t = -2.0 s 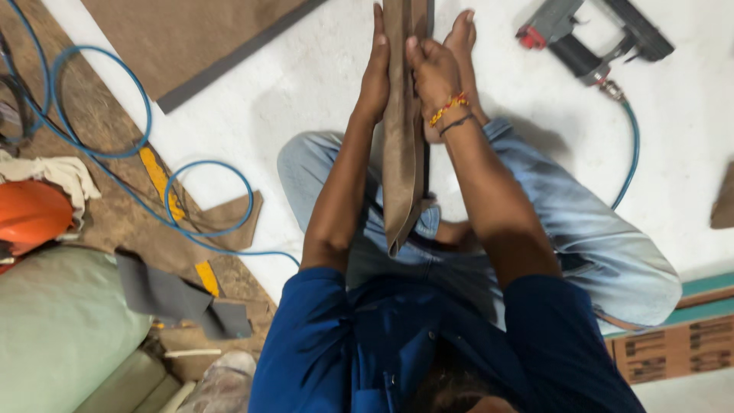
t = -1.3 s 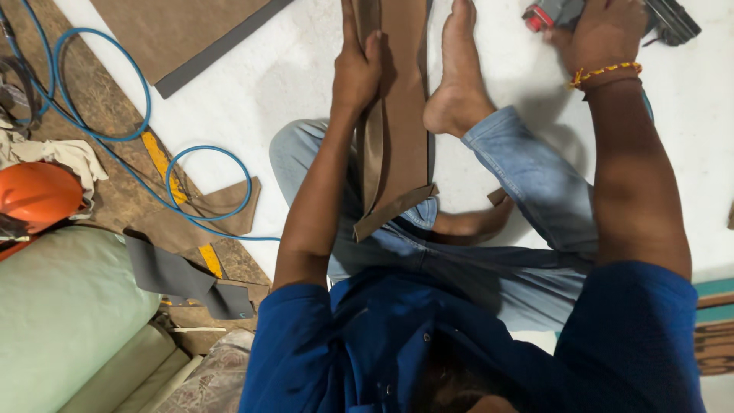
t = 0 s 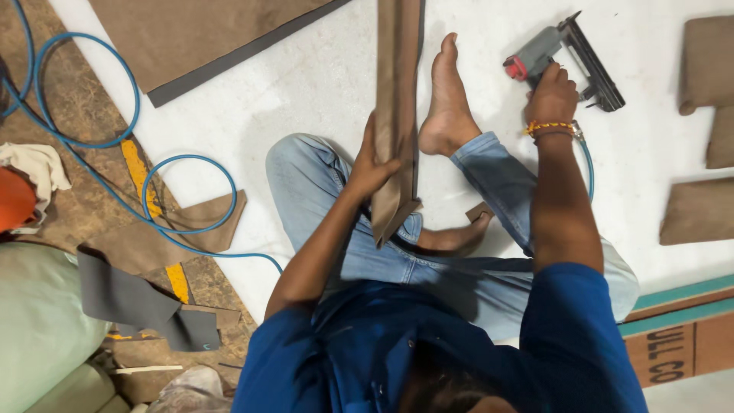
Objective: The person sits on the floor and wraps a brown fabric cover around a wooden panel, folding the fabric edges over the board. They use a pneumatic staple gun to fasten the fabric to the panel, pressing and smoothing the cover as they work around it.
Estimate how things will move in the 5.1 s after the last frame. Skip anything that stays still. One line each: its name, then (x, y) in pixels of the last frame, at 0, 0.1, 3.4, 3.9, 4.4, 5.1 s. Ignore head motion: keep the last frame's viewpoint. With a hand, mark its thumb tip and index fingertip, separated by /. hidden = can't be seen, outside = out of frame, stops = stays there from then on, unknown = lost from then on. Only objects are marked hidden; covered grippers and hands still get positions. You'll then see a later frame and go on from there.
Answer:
wooden panel wrapped in brown fabric: (398, 80) (405, 73) hidden hidden (407, 107) (397, 112)
grey and red pneumatic staple gun: (562, 63) (561, 62) hidden hidden (529, 102) (529, 102)
left hand: (402, 163)/(371, 110) (409, 145)/(380, 88) unknown

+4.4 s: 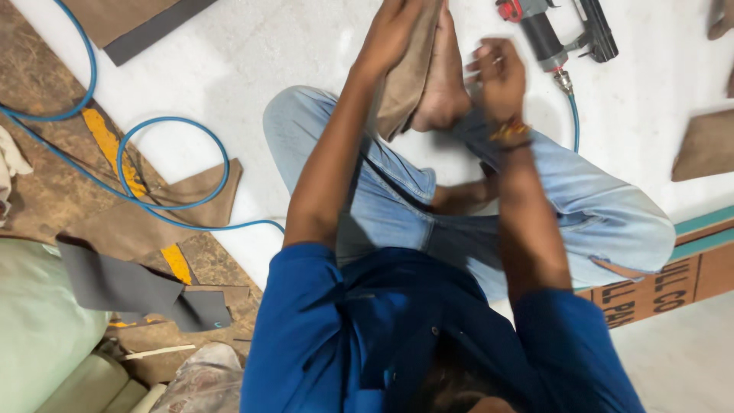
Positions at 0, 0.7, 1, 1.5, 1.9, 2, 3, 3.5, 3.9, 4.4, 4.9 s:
wooden panel wrapped in brown fabric: (413, 46) (406, 51) (417, 38) outside outside outside (464, 123) (389, 126) (365, 146) (365, 150) (378, 152)
left hand: outside (354, 90)/(381, 62) (363, 86)/(389, 59) (381, 24)/(400, 29) (390, 34)/(397, 3) (386, 32)/(395, 6) (436, 68)/(440, 2) (350, 243)/(340, 175) (333, 252)/(318, 190) (379, 223)/(329, 198) (396, 230)/(351, 191)
right hand: (479, 43)/(479, 36) (395, 149)/(403, 140) (402, 133)/(414, 108) (415, 123)/(418, 113) (403, 125)/(404, 117) (399, 124)/(401, 117) (562, 147)/(527, 101) (378, 221)/(380, 208) (360, 223)/(360, 208) (403, 223)/(396, 210) (385, 250)/(391, 237)

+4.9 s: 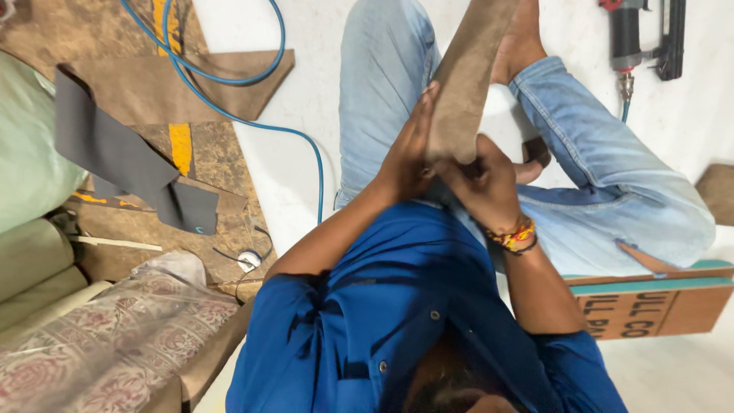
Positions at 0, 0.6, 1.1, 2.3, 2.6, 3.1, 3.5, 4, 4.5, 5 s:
wooden panel wrapped in brown fabric: (473, 57) (464, 76) (449, 34) (439, 50) (448, 20) (447, 34) (446, 31) (445, 28) (444, 21) outside
grey and red pneumatic staple gun: (642, 28) (642, 28) (642, 28) (624, 9) (647, 13) outside (514, 110) (481, 117) (537, 51) (637, 26)
left hand: (444, 160)/(428, 93) (436, 159)/(423, 80) (366, 53)/(396, 32) (389, 126)/(370, 79) (394, 124)/(375, 78) (416, 122)/(383, 74) (418, 114)/(377, 69) (425, 114)/(383, 69) (430, 116)/(378, 74) (462, 100)/(429, 35)
right hand: (442, 163)/(451, 153) (447, 160)/(449, 183) (401, 127)/(389, 137) (583, 52)/(632, 22) (583, 47)/(669, 15) (725, 54)/outside (538, 145)/(538, 123) (499, 152)/(496, 135) (542, 89)/(543, 54) (620, 23)/outside

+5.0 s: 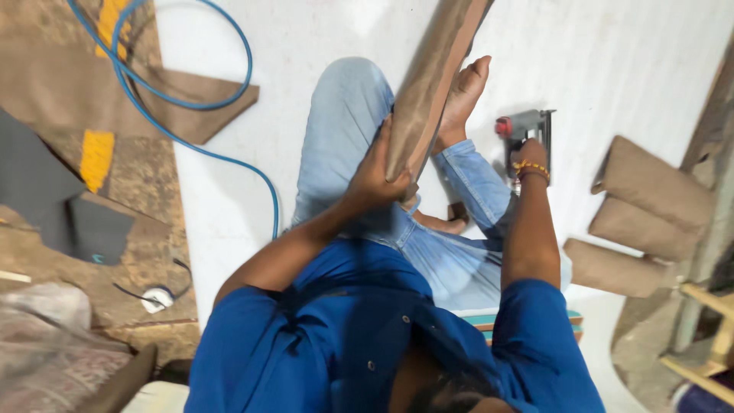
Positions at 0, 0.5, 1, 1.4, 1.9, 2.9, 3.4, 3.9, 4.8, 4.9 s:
wooden panel wrapped in brown fabric: (436, 75) (435, 100) (406, 90) (401, 101) (409, 110) (403, 111) (407, 107) (406, 116) (412, 110) (412, 109)
grey and red pneumatic staple gun: (525, 138) (528, 149) (528, 149) (528, 149) (528, 149) (528, 149) (523, 146) (492, 95) (430, 145) (426, 142)
left hand: (407, 169)/(387, 113) (407, 199)/(397, 133) (375, 89)/(383, 64) (358, 58)/(383, 53) (402, 128)/(410, 98) (379, 112)/(390, 70) (381, 117)/(393, 69) (387, 124)/(390, 67) (381, 144)/(393, 69) (384, 142)/(397, 67)
right hand: (516, 133)/(536, 119) (443, 111)/(445, 104) (391, 115)/(395, 101) (404, 128)/(405, 117) (408, 136)/(408, 125) (404, 108)/(409, 107) (501, 164)/(513, 156) (487, 141)/(477, 106) (461, 169)/(451, 147) (460, 170)/(449, 147)

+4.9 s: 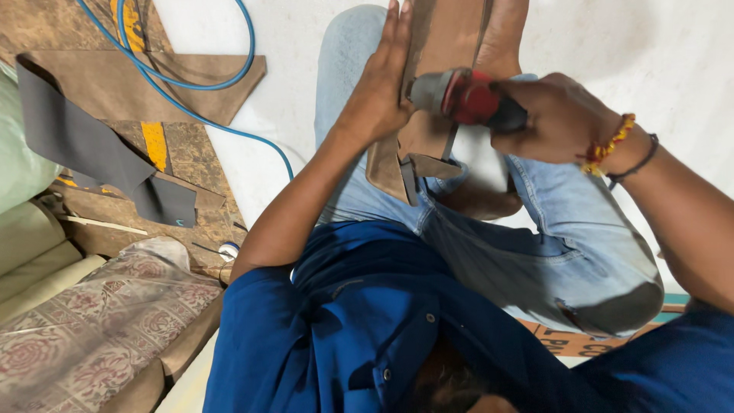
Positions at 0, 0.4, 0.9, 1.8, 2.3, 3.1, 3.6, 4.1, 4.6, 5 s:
wooden panel wrapped in brown fabric: (439, 55) (445, 34) (466, 14) outside (432, 7) (421, 9) (430, 21) (433, 35) (436, 20) (439, 20)
grey and red pneumatic staple gun: (461, 98) (671, 20) (644, 153) (639, 146) (639, 146) (639, 146) (633, 137) (705, 107) (469, 54) (450, 78)
left hand: (409, 100)/(406, 3) (428, 98)/(397, 28) (425, 138)/(411, 52) (378, 107)/(348, 19) (364, 47)/outside (372, 81)/(379, 28) (386, 83)/(395, 30) (395, 91)/(400, 35) (405, 96)/(387, 26) (408, 102)/(387, 25)
right hand: (495, 142)/(482, 110) (633, 70)/(688, 36) outside (384, 29)/(394, 20) (410, 47)/(411, 25) (423, 45)/(423, 39) (588, 137)/(599, 141) (677, 138)/(699, 118) (496, 97)/(482, 57) (480, 119)/(467, 84)

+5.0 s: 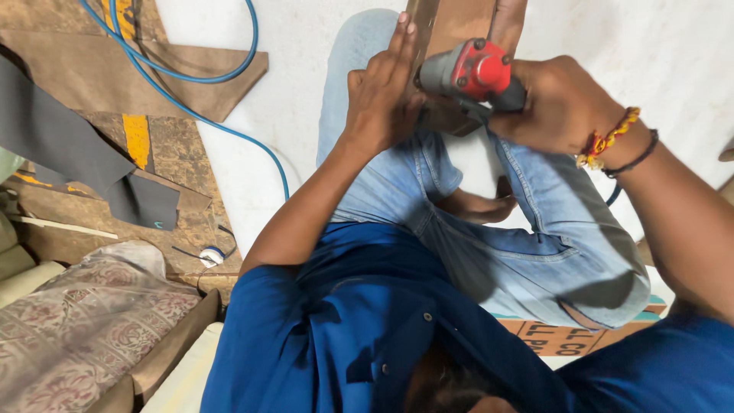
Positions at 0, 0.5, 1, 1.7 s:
wooden panel wrapped in brown fabric: (453, 25) (460, 14) outside outside
grey and red pneumatic staple gun: (473, 78) (678, 64) (613, 171) (613, 164)
left hand: (415, 104)/(405, 25) (446, 116)/(420, 45) (504, 115)/(509, 15) (500, 126)/(462, 38)
right hand: (495, 120)/(483, 86) (639, 112)/(696, 85) (617, 153)/(628, 144) (459, 32)/outside

